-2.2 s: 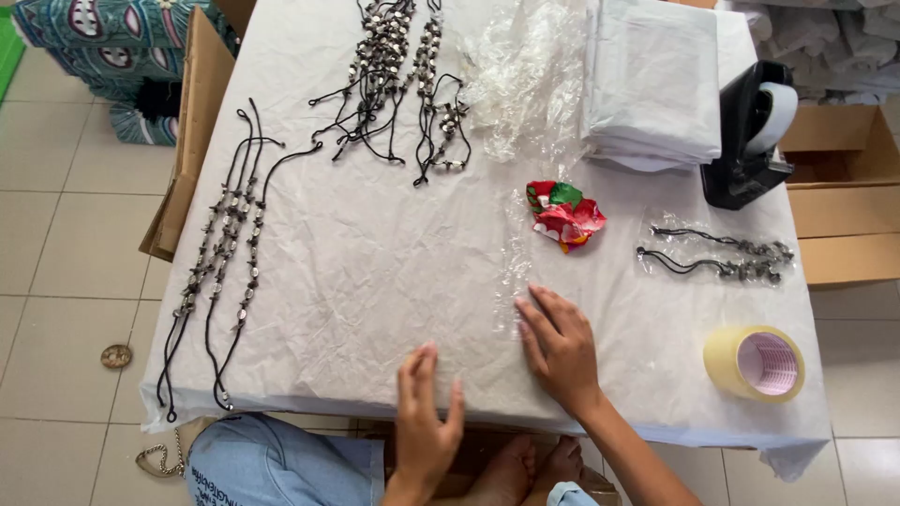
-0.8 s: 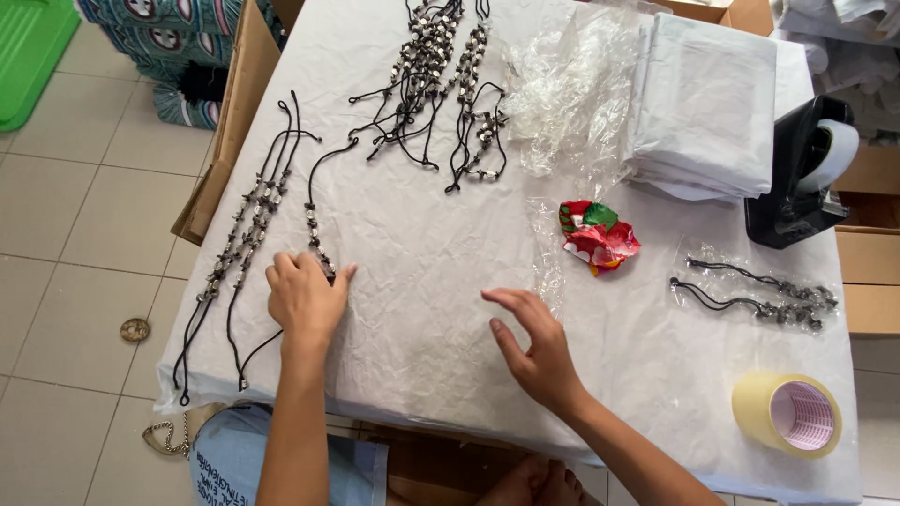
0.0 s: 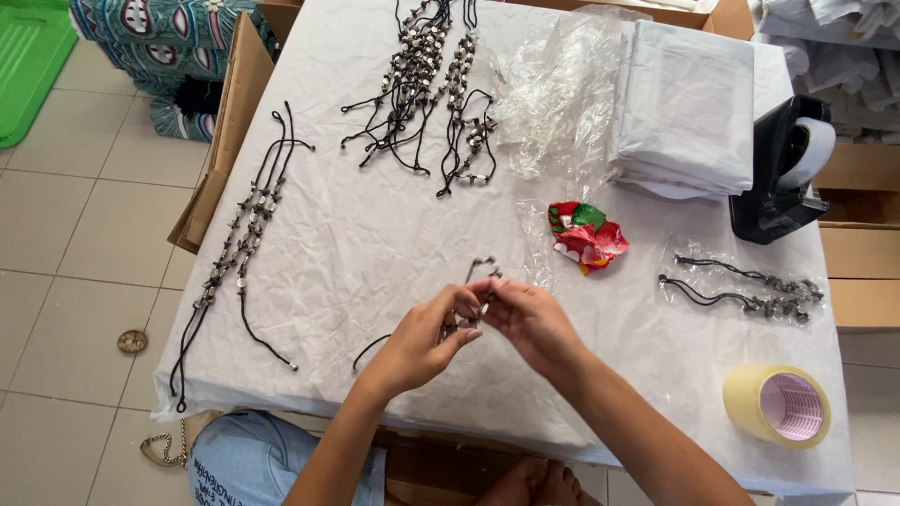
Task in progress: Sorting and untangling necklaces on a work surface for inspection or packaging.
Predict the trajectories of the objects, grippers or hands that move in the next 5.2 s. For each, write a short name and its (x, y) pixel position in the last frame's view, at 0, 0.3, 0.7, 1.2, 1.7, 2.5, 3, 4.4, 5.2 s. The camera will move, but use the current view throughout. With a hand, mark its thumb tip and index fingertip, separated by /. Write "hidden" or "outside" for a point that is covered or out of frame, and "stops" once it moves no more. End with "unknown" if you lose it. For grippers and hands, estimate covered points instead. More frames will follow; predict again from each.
black cord necklace with silver beads: (467, 312) (490, 288) (514, 266) (516, 258) (510, 262) (495, 287) (504, 288) stops
left hand: (476, 335)/(477, 309) (465, 310)/(480, 298) (443, 295)/(456, 296) (393, 271)/(389, 272) (366, 267)/(358, 261) (347, 244)/(350, 236) (442, 236)/(441, 226) (510, 251)/(507, 246) (507, 246)/(491, 232)
right hand: (489, 278)/(468, 286) (542, 252)/(518, 254) (588, 236)/(566, 232) (614, 245)/(595, 234) (628, 249)/(613, 239) (610, 256)/(600, 240) (565, 238)/(558, 229) (518, 256)/(519, 244) (518, 256)/(521, 248)

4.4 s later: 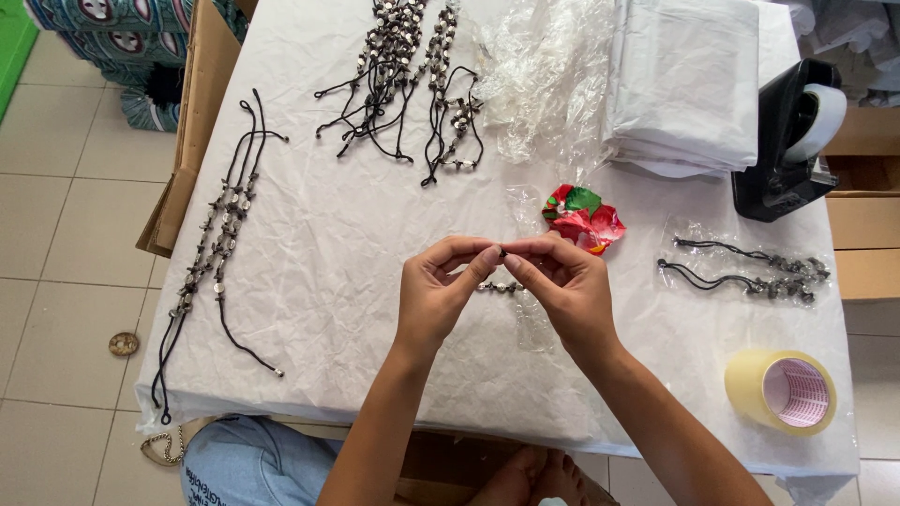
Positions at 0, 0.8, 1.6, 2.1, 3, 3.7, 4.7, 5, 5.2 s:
black cord necklace with silver beads: (498, 287) (497, 288) (494, 288) (505, 288) (497, 288) (493, 288) (508, 287) (512, 289) (516, 300)
left hand: (498, 251)/(494, 244) (493, 246)/(476, 230) (499, 250)/(485, 243) (508, 255)/(497, 251) (489, 255)/(495, 259) (491, 257)/(497, 257) (510, 247)/(496, 214) (524, 306)/(538, 299) (519, 317)/(534, 291)
right hand: (505, 256)/(507, 242) (506, 255)/(509, 245) (514, 258)/(506, 249) (519, 253)/(512, 251) (504, 264)/(507, 256) (491, 269)/(504, 262) (511, 253)/(505, 239) (549, 208)/(537, 192) (571, 182)/(561, 168)

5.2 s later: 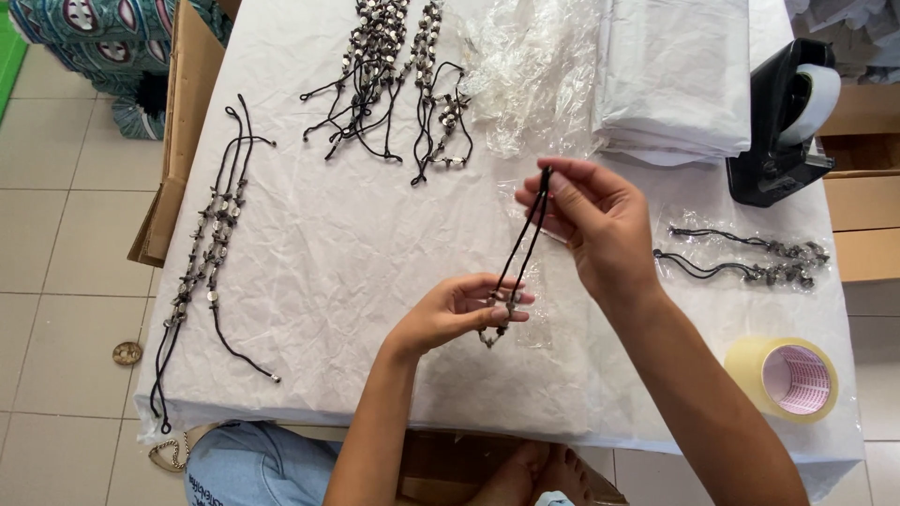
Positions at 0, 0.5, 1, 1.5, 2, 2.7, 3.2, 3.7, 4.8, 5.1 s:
black cord necklace with silver beads: (503, 298) (512, 300) (512, 299) (510, 294) (512, 293) (517, 298) (517, 290) (497, 285) (452, 299) (452, 299)
left hand: (508, 315)/(522, 287) (508, 348)/(519, 316) (505, 346)/(516, 312) (509, 327)/(516, 303) (517, 321)/(523, 276) (518, 306)/(530, 287) (520, 332)/(530, 298) (490, 337)/(497, 291) (526, 299)/(520, 306) (512, 252)/(524, 257)
right hand: (552, 177)/(543, 163) (579, 154)/(571, 144) (588, 149)/(579, 137) (564, 161)/(555, 150) (559, 163)/(551, 151) (555, 163)/(547, 152) (567, 142)/(561, 133) (555, 154)/(551, 146) (532, 316)/(548, 296) (519, 330)/(538, 320)

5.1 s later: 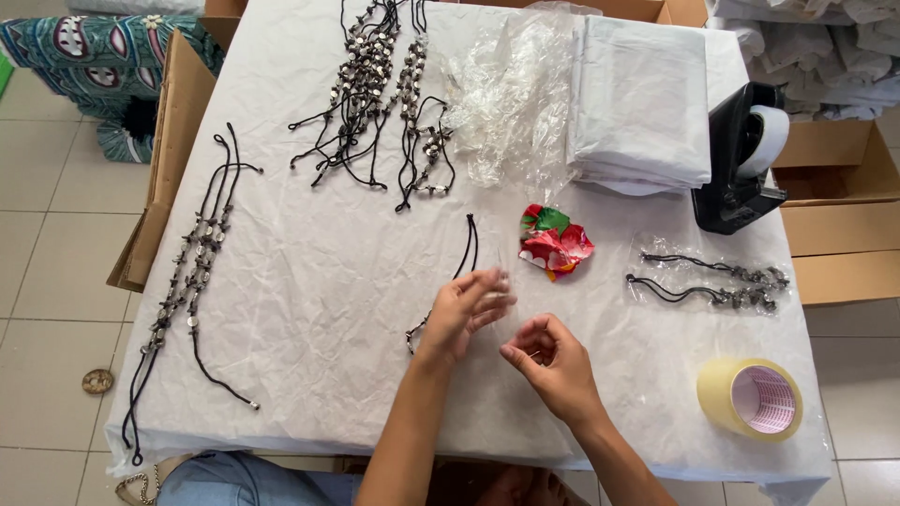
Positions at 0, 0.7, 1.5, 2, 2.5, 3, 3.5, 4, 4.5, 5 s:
narrow clear plastic sleeve: (503, 299) (468, 327) (479, 311) (473, 316) (482, 340) (477, 349) (442, 339) (433, 343) stops
red and green floral cloth: (555, 242) (555, 242) (555, 242) (545, 230) (533, 257) (527, 233) (548, 249) (537, 234) (528, 237) (533, 242)
left hand: (496, 272)/(507, 278) (439, 217)/(460, 216) (502, 265)/(495, 266) (498, 260)/(495, 264) (512, 285)/(510, 289) (510, 281)/(506, 287) (503, 268)/(506, 270) (504, 279)/(506, 271) (503, 285)/(507, 271) (499, 287)/(506, 271)
right hand: (503, 348)/(521, 339) (482, 380)/(486, 379) (491, 240)/(500, 229) (531, 212)/(529, 212) (528, 271)/(524, 261) (528, 248)/(529, 241) (543, 256)/(536, 243) (534, 246)/(527, 241) (520, 254)/(517, 255) (528, 256)/(523, 245)

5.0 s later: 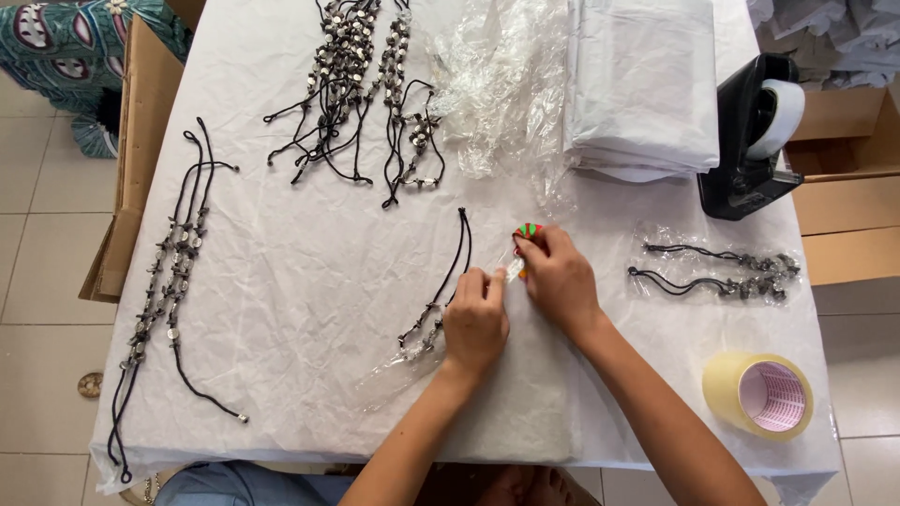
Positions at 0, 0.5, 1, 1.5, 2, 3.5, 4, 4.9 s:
black cord necklace with silver beads: (427, 325) (427, 325) (427, 325) (427, 325) (427, 325) (427, 325) (428, 332) (468, 264)
narrow clear plastic sleeve: (425, 351) (480, 265) (484, 276) (482, 286) (475, 288) (371, 350) (315, 367) (326, 357)
left hand: (494, 288)/(501, 271) (490, 280)/(483, 276) (483, 287)/(472, 282) (483, 294)/(469, 289) (476, 301)/(474, 290) (472, 290)/(458, 279) (436, 279)/(413, 283) (441, 286)/(426, 290)
right hand: (524, 253)/(518, 241) (505, 261)/(505, 246) (504, 263)/(505, 256) (495, 276)/(499, 268) (489, 289)/(496, 282) (479, 265)/(459, 276) (441, 338)/(426, 313) (470, 273)/(461, 253)

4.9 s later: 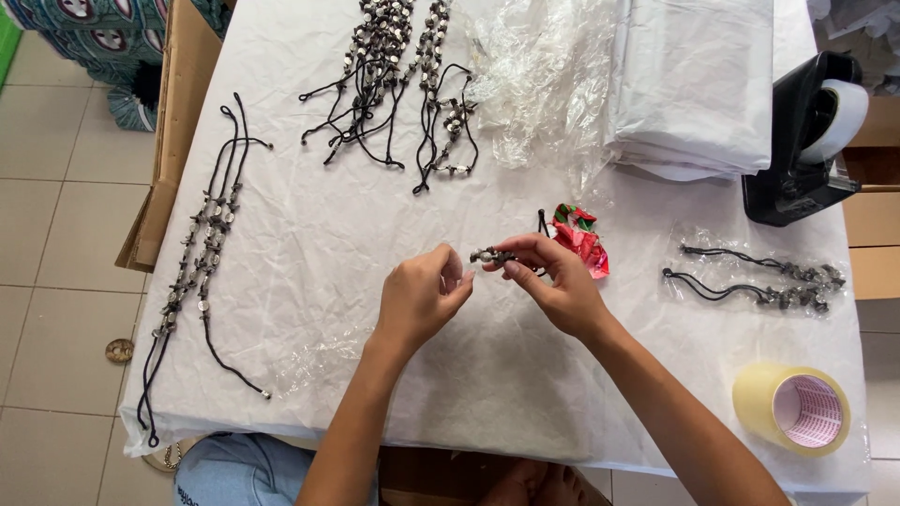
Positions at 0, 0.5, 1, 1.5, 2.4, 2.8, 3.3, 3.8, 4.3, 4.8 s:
black cord necklace with silver beads: (501, 257) (506, 260) (512, 249) (510, 255) (521, 261) (515, 259) (519, 264) (514, 253) stops
narrow clear plastic sleeve: (352, 342) (360, 334) (388, 305) (392, 292) (442, 341) (436, 321) (436, 328) (449, 314) (461, 308) (466, 306)
left hand: (469, 279)/(454, 281) (481, 282)/(466, 275) (504, 262)/(488, 254) (512, 261)/(500, 251) (528, 254)/(532, 245) (517, 254)/(520, 245) (526, 249)/(534, 254) (524, 227)/(530, 236) (528, 213)/(537, 227) (534, 210)/(544, 224)
right hand: (501, 267)/(493, 246) (508, 266)/(496, 252) (518, 249)/(510, 237) (515, 255)/(516, 245) (528, 242)/(528, 227) (537, 239)/(537, 238) (533, 243)/(533, 238) (533, 243)/(530, 227) (539, 231)/(539, 216) (548, 221)/(546, 210)

